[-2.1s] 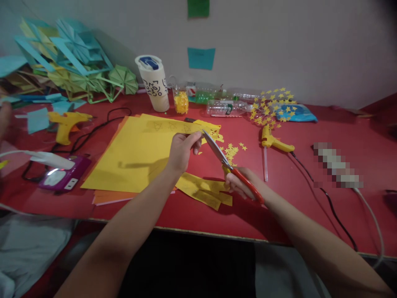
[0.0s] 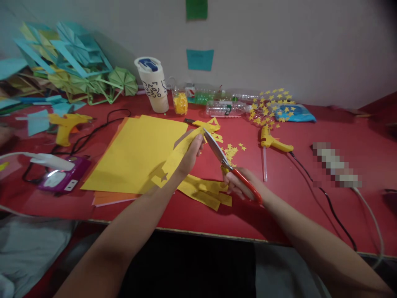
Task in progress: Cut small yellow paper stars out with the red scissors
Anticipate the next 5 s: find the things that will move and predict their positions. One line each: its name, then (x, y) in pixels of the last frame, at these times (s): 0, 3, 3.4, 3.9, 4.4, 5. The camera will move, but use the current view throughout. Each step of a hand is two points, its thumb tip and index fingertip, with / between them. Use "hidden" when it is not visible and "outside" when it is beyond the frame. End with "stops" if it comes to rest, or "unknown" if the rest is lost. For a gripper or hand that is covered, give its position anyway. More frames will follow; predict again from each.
yellow paper strip with star cutouts: (179, 155) (182, 159) (179, 141) (164, 125) (170, 105) (178, 104)
left hand: (200, 133)/(203, 145) (201, 134)/(203, 150) (196, 133)/(200, 145) (194, 130)/(196, 138) stops

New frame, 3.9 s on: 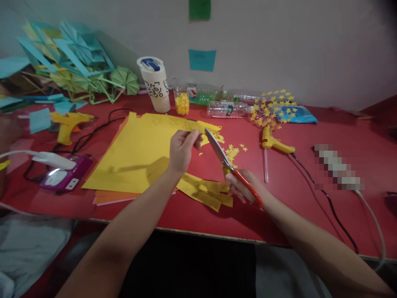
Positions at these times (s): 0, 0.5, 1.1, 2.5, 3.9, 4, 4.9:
yellow paper strip with star cutouts: (166, 124) (172, 105) (181, 104) (191, 101) (190, 102) (188, 103) (173, 121)
left hand: (196, 130)/(198, 138) (197, 131)/(197, 139) (196, 134)/(196, 139) (198, 133)/(195, 139) (198, 134)/(194, 140) (198, 134)/(196, 139) (204, 137)/(203, 144)

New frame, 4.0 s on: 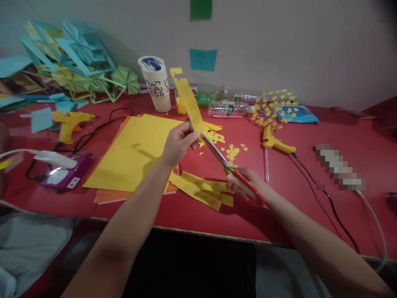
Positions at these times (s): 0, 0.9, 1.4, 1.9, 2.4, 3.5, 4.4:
yellow paper strip with star cutouts: (189, 102) (174, 121) (175, 120) (175, 120) (175, 120) (216, 101) (231, 105)
left hand: (199, 134)/(197, 139) (205, 136)/(204, 143) (206, 136)/(204, 146) (206, 136)/(205, 146) (205, 136)/(205, 144) (199, 132)/(196, 137) (200, 133)/(199, 137)

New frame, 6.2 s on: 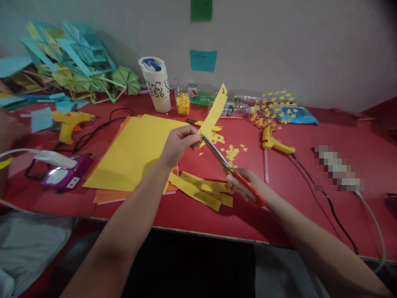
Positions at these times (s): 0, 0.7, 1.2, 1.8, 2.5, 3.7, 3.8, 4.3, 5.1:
yellow paper strip with star cutouts: (215, 112) (216, 101) (211, 104) (209, 110) (240, 126) (218, 149) (219, 149) stops

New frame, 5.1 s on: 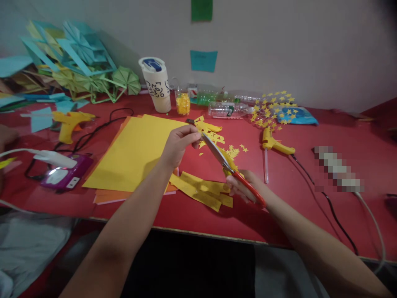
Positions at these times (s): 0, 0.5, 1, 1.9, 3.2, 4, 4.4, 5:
red-handled scissors: (231, 169) (231, 169) (230, 169) (230, 170) (235, 165) (254, 150) (253, 146) (244, 159)
yellow paper strip with star cutouts: (221, 151) (221, 151) (222, 152) (233, 135) (211, 136) (229, 157) (222, 157) (235, 172)
left hand: (200, 135)/(198, 141) (199, 135)/(198, 141) (198, 135)/(198, 141) (203, 140)/(200, 144) (199, 139)/(197, 144) (225, 159)/(217, 168) (209, 141)/(204, 152) (217, 149)/(216, 144)
right hand: (219, 178)/(233, 188) (218, 180)/(234, 187) (219, 179)/(231, 188) (222, 180)/(230, 188) (223, 177)/(233, 183) (238, 162)/(241, 166) (237, 154)/(244, 161) (229, 167)/(240, 172)

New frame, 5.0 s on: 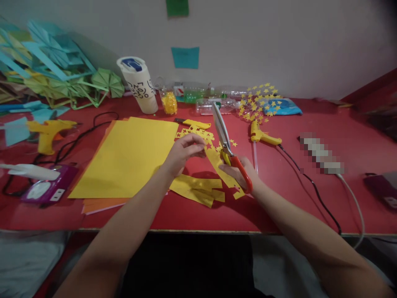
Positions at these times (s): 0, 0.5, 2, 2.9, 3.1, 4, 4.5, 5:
red-handled scissors: (230, 154) (232, 152) (218, 164) stops
yellow paper strip with star cutouts: (222, 167) (214, 152) (190, 135) (190, 134) (192, 137) (192, 139) (192, 140) (202, 137)
left hand: (203, 146)/(202, 142) (211, 152)/(207, 158) (187, 134)/(185, 141) (188, 134)/(189, 139) (189, 135)/(189, 140) (189, 137)/(188, 140) (184, 132)/(183, 139) (187, 135)/(186, 144)
right hand: (216, 163)/(228, 167) (216, 160)/(225, 167) (209, 172)/(220, 181) stops

